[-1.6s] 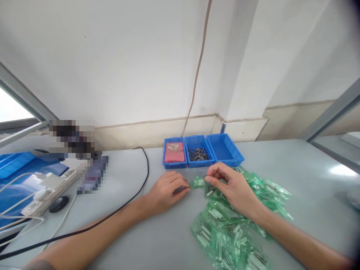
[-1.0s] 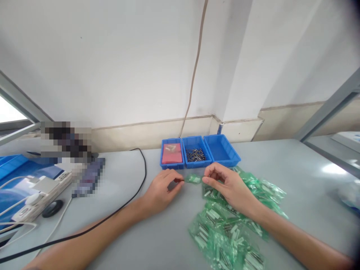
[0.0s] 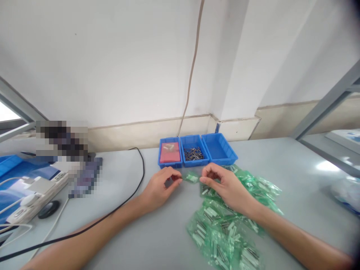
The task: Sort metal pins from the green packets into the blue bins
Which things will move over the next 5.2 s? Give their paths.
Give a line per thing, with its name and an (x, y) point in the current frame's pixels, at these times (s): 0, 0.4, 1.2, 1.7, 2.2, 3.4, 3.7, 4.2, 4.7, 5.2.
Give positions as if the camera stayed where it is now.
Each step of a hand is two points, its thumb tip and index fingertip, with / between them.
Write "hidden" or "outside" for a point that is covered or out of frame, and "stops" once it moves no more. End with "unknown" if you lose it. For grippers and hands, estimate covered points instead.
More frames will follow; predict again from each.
small green packet of metal pins: (191, 178) (191, 183) (190, 192) (189, 191) (188, 189) (186, 180) (187, 182) (187, 180) (188, 179) (188, 182)
left hand: (180, 180)/(180, 179) (183, 184)/(184, 182) (187, 192)/(188, 188) (186, 192)/(188, 191) (184, 191)/(186, 189) (180, 179)/(179, 187) (178, 180)/(185, 169) (181, 177)/(179, 186) (179, 180)/(184, 171) (182, 181)/(180, 188)
right hand: (200, 176)/(205, 181) (198, 180)/(203, 183) (195, 186)/(199, 189) (194, 189)/(197, 191) (194, 192)/(190, 186) (197, 182)/(195, 183) (199, 181)/(194, 182) (198, 183)/(196, 183) (200, 180)/(196, 182) (197, 182)/(196, 186)

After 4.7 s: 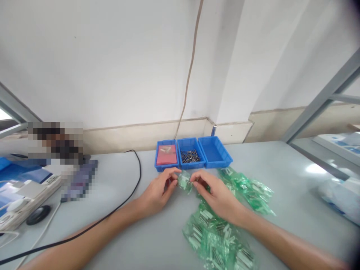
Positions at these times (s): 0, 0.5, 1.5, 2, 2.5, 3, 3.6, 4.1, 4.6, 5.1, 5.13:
small green packet of metal pins: (184, 181) (184, 185) (186, 185) (189, 185) (183, 189) (186, 188) (193, 183) (192, 181) (184, 184) (184, 188) (184, 188)
left hand: (176, 182)/(181, 174) (179, 184)/(177, 191) (180, 187)/(180, 191) (180, 193)/(183, 182) (178, 192)/(182, 187) (179, 192)/(181, 191) (181, 198)/(187, 192) (177, 193)/(187, 185) (178, 188)/(181, 187) (180, 190)/(180, 194) (180, 191)/(180, 194)
right hand: (196, 182)/(193, 185) (194, 185)/(192, 188) (195, 184)/(191, 186) (195, 180)/(195, 180) (192, 184)/(189, 190) (193, 185)/(193, 190) (198, 176)/(199, 177) (199, 177)/(196, 183) (194, 182)/(196, 192) (188, 189)/(189, 189) (189, 189)/(189, 189)

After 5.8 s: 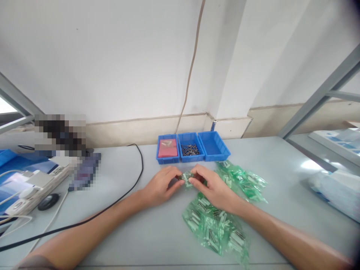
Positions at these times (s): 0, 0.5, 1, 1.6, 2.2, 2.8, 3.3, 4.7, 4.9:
small green packet of metal pins: (187, 179) (187, 178) (187, 195) (184, 181) (197, 160) (212, 150) stops
small green packet of metal pins: hidden (192, 218) (192, 218) (192, 218) (192, 218) (187, 190) (180, 174) (176, 166) (180, 168)
left hand: (182, 183)/(182, 181) (181, 186)/(186, 173) (179, 182)/(187, 179) (184, 185)/(185, 179) (185, 195)/(187, 185) (188, 196)/(188, 188) (179, 175)/(178, 178) (177, 166)/(173, 170) (179, 167)/(173, 174)
right hand: (191, 178)/(197, 183) (191, 177)/(197, 182) (196, 172)/(193, 178) (190, 183)/(192, 183) (204, 161)/(201, 160) (209, 157)/(210, 147) (191, 205)/(193, 194) (185, 182)/(189, 179) (189, 173)/(191, 173)

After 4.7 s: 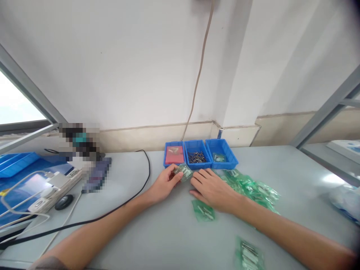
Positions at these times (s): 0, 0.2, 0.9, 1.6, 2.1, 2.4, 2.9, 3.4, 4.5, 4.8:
small green packet of metal pins: (183, 173) (187, 175) (192, 176) (191, 180) (189, 181) (190, 179) (191, 180) (192, 179) stops
left hand: (184, 173)/(179, 177) (185, 174)/(180, 181) (184, 181)/(186, 170) (186, 180)/(184, 184) (188, 183)/(182, 188) (189, 184)/(182, 187) (189, 184)/(184, 188) (190, 186)/(183, 188) (186, 178)/(181, 188) (186, 179)/(186, 182)
right hand: (192, 190)/(196, 188) (196, 181)/(197, 180) (198, 175)/(204, 183) (196, 183)/(196, 184) (195, 184)/(195, 185) (195, 183)/(196, 186) (196, 180)/(201, 187) (195, 181)/(200, 188) (199, 177)/(197, 180) (200, 180)/(197, 177)

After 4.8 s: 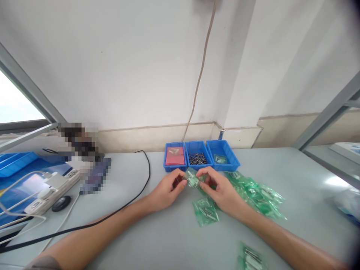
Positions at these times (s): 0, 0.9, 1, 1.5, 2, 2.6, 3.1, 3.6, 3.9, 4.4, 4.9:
small green packet of metal pins: (192, 178) (192, 180) (192, 179) (192, 183) (192, 184) (189, 185) (189, 184) (187, 183) (189, 180) (188, 179) (188, 177)
left hand: (187, 181)/(187, 183) (185, 178)/(186, 184) (185, 178)/(185, 184) (185, 180)/(186, 186) (192, 189)/(187, 189) (192, 190)/(184, 193) (192, 192)/(185, 194) (190, 189)/(182, 193) (190, 187)/(184, 191) (188, 179)/(182, 188) (190, 184)/(186, 179)
right hand: (202, 182)/(198, 178) (201, 180)/(198, 181) (201, 183)/(198, 181) (199, 183)/(196, 182) (197, 182)/(198, 186) (196, 186)/(198, 191) (197, 185)/(200, 191) (196, 186)/(196, 187) (197, 186)/(195, 183) (199, 184)/(199, 180) (197, 185)/(196, 177)

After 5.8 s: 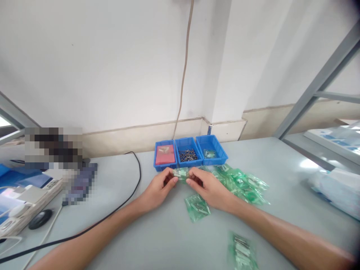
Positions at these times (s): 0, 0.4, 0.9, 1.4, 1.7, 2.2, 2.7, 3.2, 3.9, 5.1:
small green packet of metal pins: (181, 174) (180, 177) (180, 176) (181, 176) (181, 175) (181, 174) (180, 176) (181, 178) (185, 185) (181, 184)
left hand: (178, 177)/(175, 182) (176, 178)/(175, 182) (177, 179)/(175, 184) (178, 179)/(176, 183) (179, 180)/(177, 183) (180, 181)/(177, 185) (178, 179)/(175, 186) (178, 178)/(176, 188) (181, 183)/(179, 190) (179, 184)/(181, 181)

